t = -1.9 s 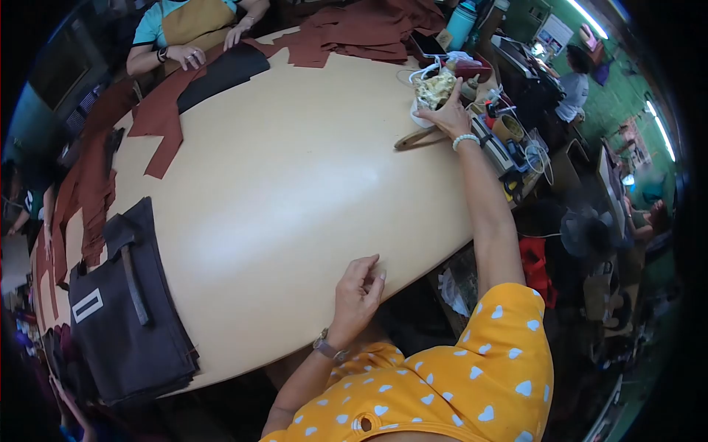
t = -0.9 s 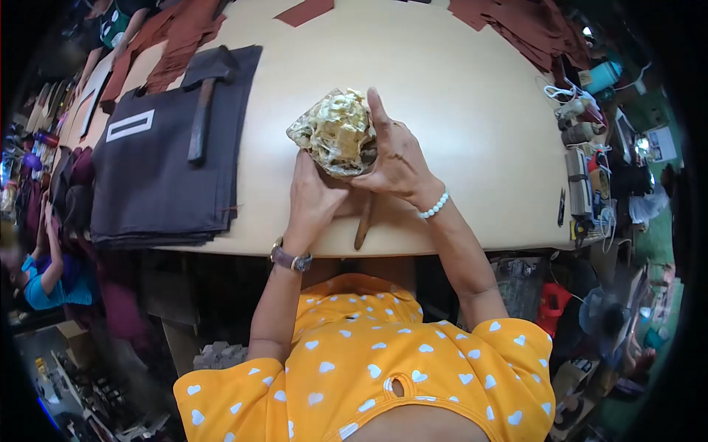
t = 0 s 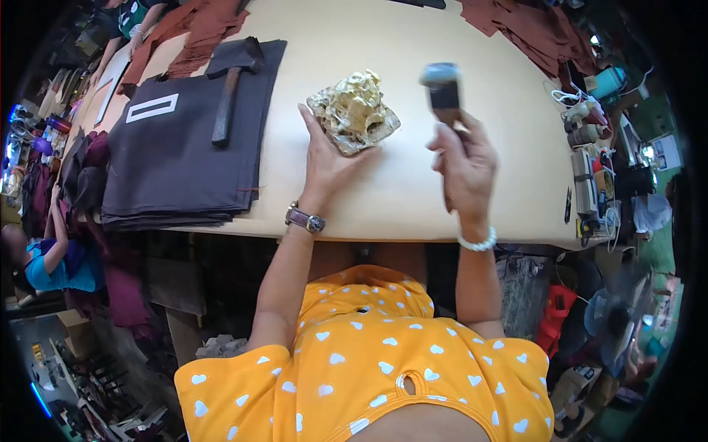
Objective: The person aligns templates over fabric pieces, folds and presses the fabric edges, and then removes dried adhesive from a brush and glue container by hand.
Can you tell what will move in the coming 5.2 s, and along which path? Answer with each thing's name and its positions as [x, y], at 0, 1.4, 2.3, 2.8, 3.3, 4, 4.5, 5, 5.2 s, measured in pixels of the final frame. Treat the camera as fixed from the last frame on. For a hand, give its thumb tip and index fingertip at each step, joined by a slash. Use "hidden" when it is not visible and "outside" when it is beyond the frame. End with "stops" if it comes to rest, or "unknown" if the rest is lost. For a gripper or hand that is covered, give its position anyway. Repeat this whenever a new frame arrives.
wooden-handled brush: [446, 116] [443, 155] [371, 146] [372, 165] [372, 167] [388, 193] [392, 155] [394, 150] [388, 130]
left hand: [379, 148]/[312, 99] [372, 144]/[326, 92] [367, 145]/[297, 101] [365, 143]/[296, 103] [345, 125]/[307, 71] [362, 135]/[340, 77] [325, 79]/[323, 67] [320, 70]/[350, 77] [352, 83]/[353, 83]
right hand: [441, 128]/[442, 109] [457, 179]/[455, 157] [384, 179]/[383, 145] [383, 194]/[384, 167] [386, 192]/[388, 163] [399, 228]/[418, 194] [402, 190]/[421, 159] [405, 177]/[411, 154] [398, 164]/[397, 141]

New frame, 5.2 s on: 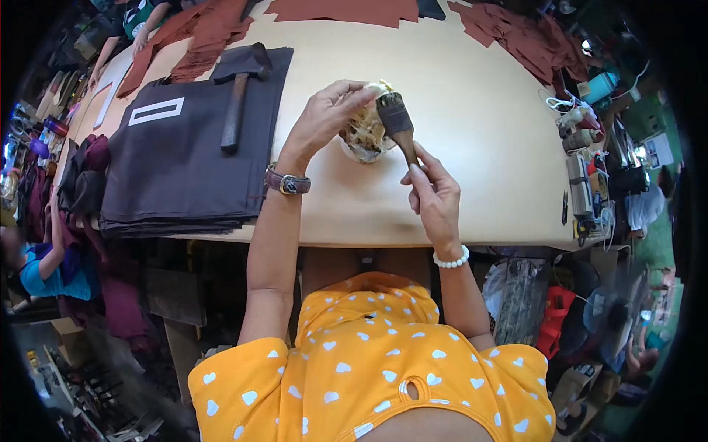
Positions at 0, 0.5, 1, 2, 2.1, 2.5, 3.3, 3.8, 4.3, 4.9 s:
white cup of glue: [364, 155] hidden hidden hidden hidden hidden hidden hidden hidden [384, 136]
glue-crusted cardboard lid: [366, 122] [370, 125] [378, 124] [369, 117] [368, 117] [362, 116] [376, 108] [386, 113] [388, 122] [361, 9]
wooden-handled brush: [403, 138] [403, 140] [424, 170] [409, 123] [402, 121] [399, 112] [392, 94] [392, 94] [387, 100] [350, 63]
left hand: [371, 92]/[367, 92] [387, 97]/[373, 90] [386, 104]/[370, 90] [373, 157]/[341, 89] [374, 157]/[339, 88] [376, 160]/[344, 91] [401, 139]/[364, 87] [400, 137]/[375, 99] [398, 128]/[372, 94] outside
right hand: [412, 170]/[410, 149] [411, 173]/[411, 150] [437, 203]/[445, 174] [449, 114]/[441, 116] [434, 105]/[439, 108] [410, 122]/[421, 124] [396, 135]/[375, 59] [389, 134]/[393, 60] [357, 154]/[422, 102] [367, 166]/[423, 107]

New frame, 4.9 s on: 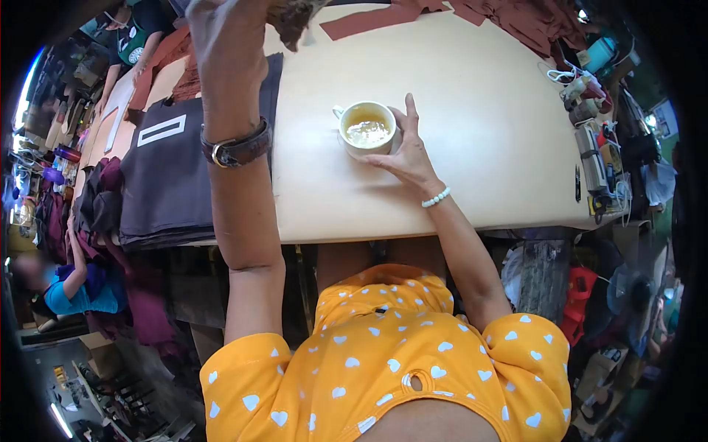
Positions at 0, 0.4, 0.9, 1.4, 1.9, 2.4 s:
glue-crusted cardboard lid: [293, 17] [336, 59] [347, 78] [337, 81] [336, 113] [331, 131]
wooden-handled brush: [309, 65] [263, 45] [281, 91] [263, 99] [253, 104] [253, 139]
left hand: outside [285, 34]/[317, 24] [296, 65]/[334, 48] [281, 70]/[325, 52] [271, 106]/[317, 81] [279, 133]/[309, 103]
right hand: [361, 160]/[410, 94] [392, 124]/[394, 96] [340, 124]/[343, 112] [360, 124]/[396, 71] [346, 127]/[378, 67] [357, 97]/[358, 83]

